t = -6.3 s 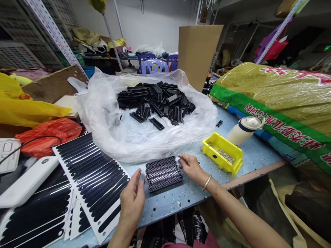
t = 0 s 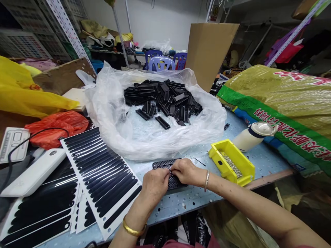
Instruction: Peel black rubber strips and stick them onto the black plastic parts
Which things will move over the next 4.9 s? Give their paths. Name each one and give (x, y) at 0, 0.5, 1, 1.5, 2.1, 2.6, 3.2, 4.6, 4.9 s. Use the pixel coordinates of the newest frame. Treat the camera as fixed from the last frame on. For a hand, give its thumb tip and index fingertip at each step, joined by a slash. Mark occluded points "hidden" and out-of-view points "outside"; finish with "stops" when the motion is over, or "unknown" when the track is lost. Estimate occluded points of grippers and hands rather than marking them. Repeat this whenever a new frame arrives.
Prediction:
left hand: (166, 173)/(169, 177) (159, 167)/(163, 168) (158, 163)/(162, 165) (155, 163)/(157, 162) (155, 160)/(155, 161) (157, 162)/(155, 166) (158, 162)/(154, 163) stops
right hand: (173, 171)/(171, 173) (181, 157)/(179, 158) (179, 160)/(176, 157) (177, 160)/(180, 163) (181, 161)/(180, 161) stops

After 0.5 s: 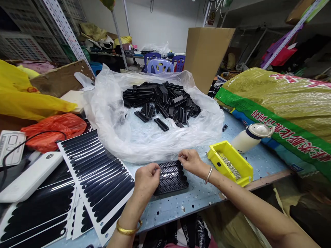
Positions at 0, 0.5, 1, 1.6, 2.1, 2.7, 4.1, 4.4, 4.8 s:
left hand: (158, 169)/(162, 171) (156, 166)/(161, 167) (154, 165)/(156, 165) (154, 163)/(154, 164) (156, 164)/(154, 169) (156, 164)/(153, 165) (155, 165)/(154, 166) (156, 165)/(154, 165) (152, 168)/(156, 168)

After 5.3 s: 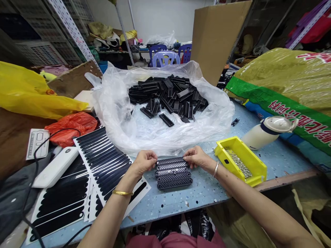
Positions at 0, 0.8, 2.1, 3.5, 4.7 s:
left hand: (157, 160)/(157, 160) (164, 169)/(168, 169) (156, 166)/(156, 172) (161, 166)/(155, 168) (160, 166)/(157, 169)
right hand: (184, 159)/(183, 159) (179, 169)/(176, 170) (185, 163)/(187, 166) stops

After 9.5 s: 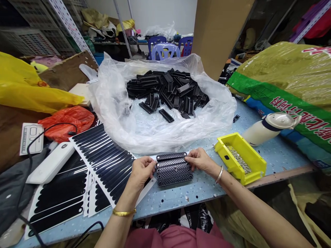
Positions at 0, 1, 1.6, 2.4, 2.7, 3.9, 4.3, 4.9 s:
left hand: (158, 161)/(156, 165) (164, 170)/(167, 169) (156, 168)/(156, 170) (160, 169)/(158, 173) (160, 169)/(158, 173) (163, 167)/(156, 173) (163, 168)/(156, 171) (160, 169)/(160, 171)
right hand: (183, 158)/(188, 162) (181, 165)/(180, 168) (185, 164)/(183, 166) (185, 164)/(188, 166) (186, 164)/(188, 165) stops

